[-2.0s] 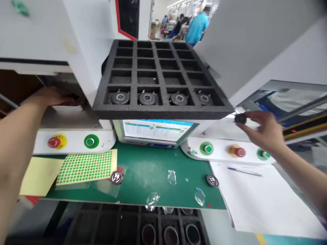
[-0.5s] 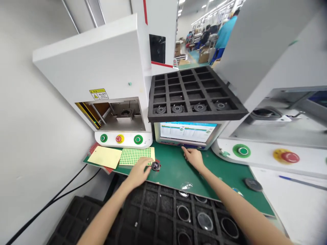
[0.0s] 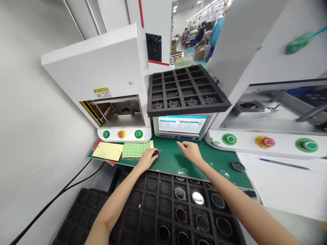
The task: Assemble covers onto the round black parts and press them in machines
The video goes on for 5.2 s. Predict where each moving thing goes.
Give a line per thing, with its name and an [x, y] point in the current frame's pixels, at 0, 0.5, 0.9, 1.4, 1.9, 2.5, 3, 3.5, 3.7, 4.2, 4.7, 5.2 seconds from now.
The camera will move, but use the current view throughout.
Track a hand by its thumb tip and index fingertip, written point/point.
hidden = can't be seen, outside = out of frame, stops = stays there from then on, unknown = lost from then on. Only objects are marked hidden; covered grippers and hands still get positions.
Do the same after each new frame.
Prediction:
round black watch case: [156, 153] [166, 156] [167, 151] [142, 171] [175, 225] outside outside [150, 191] [155, 205] [176, 215] outside outside
sheet of red stickers: [165, 155] [176, 157] [171, 153] [158, 148] [161, 148] stops
clear protective film with blue tab: [198, 159] [198, 159] [198, 159] [198, 159] [198, 159] [198, 159] [198, 159] [198, 159] [197, 159] [198, 161] [187, 233] [190, 235]
left hand: [161, 155]/[160, 151] [168, 148]/[169, 147] [168, 148]/[166, 147] [143, 167]/[144, 168] [181, 234]/[184, 223] outside outside [155, 195]/[154, 188] [161, 204]/[158, 200] [185, 216]/[174, 211] [181, 219]/outside [198, 244]/outside
right hand: [177, 143]/[179, 145] [176, 159]/[177, 155] [165, 155]/[163, 151] [159, 142]/[157, 141] [194, 243]/outside outside outside [215, 216]/[210, 215] [196, 163]/[197, 158] [203, 172]/[201, 163] outside outside

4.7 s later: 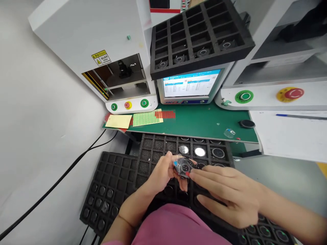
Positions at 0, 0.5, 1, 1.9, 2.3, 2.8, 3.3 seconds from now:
round black watch case: [184, 167] [183, 168] [161, 156] [172, 158] stops
round black watch case: [247, 124] [247, 124] [247, 124] [247, 124] [250, 114] [210, 164] [217, 178]
clear protective film with blue tab: [182, 166] [183, 167] [161, 156] hidden hidden hidden hidden
left hand: [174, 150]/[198, 169] [186, 163]/[194, 170] [167, 152]/[163, 155] [168, 163]/[173, 159] [173, 161]/[175, 158] [225, 166]/[216, 164] [221, 184]/[223, 175]
right hand: [195, 198]/[195, 205] [199, 194]/[191, 199] [225, 189]/[218, 193] [253, 118]/[259, 113] [241, 110]/[242, 100] [237, 178]/[255, 147] [238, 187]/[275, 175]

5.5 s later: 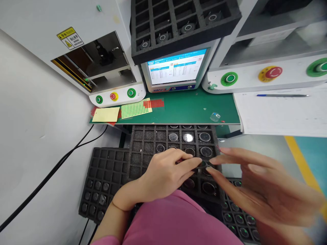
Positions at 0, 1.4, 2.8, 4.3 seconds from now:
round black watch case: [201, 164] [197, 160] [178, 146] [160, 136]
clear protective film with blue tab: [215, 117] [215, 117] [193, 149] hidden
left hand: [194, 166]/[200, 161] [198, 165]/[200, 157] [187, 143]/[181, 142] [166, 140]/[163, 136]
right hand: [211, 172]/[236, 166] [212, 167]/[211, 169] [203, 141]/[220, 129] [214, 152]/[226, 145]

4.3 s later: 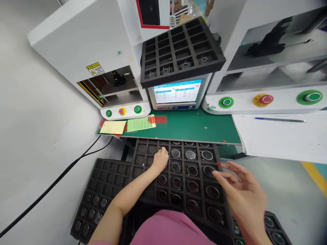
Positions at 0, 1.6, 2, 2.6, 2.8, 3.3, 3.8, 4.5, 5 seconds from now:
round black watch case: hidden [105, 208] [126, 175] [173, 176] [174, 179] [171, 185] [174, 182] [166, 188] [171, 199]
left hand: [169, 155]/[166, 151] [108, 204]/[105, 204] [121, 172]/[130, 175] [166, 175]/[180, 168] [167, 178]/[182, 170] [175, 174]/[169, 190] [181, 211]/[170, 167] [161, 223]/[175, 178] [183, 242]/[181, 186]

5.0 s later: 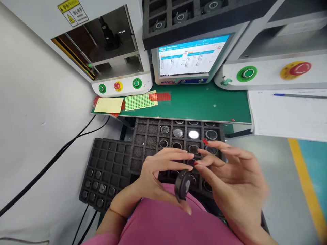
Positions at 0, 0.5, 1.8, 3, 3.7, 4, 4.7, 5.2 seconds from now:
round black watch case: [183, 185] [190, 197] [189, 177] [192, 180] [185, 164] [190, 171] [195, 180] [202, 189]
left hand: [198, 230]/[196, 171] outside/[207, 181] [203, 206]/[198, 160] [203, 203]/[201, 166] [183, 157]/[203, 159] [197, 162]/[202, 171] [204, 187]/[207, 185] [205, 187]/[208, 191]
right hand: [198, 163]/[220, 154] [202, 169]/[244, 164] [199, 186]/[214, 164] [198, 187]/[213, 165] [212, 160]/[213, 149] [207, 160]/[204, 151] [199, 170]/[207, 167] [223, 171]/[216, 163]

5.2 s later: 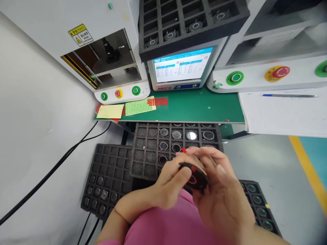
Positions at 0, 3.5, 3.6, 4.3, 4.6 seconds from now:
round black watch case: [194, 177] [166, 115] stops
round black watch case: hidden [138, 158] [151, 159] [164, 147] [163, 150]
clear protective film with blue tab: hidden [138, 158] [150, 160] [198, 149] [200, 113]
left hand: [195, 174]/[200, 180] [126, 156]/[145, 152] [139, 159]/[159, 154] [161, 148]/[168, 142] [158, 150]/[167, 141]

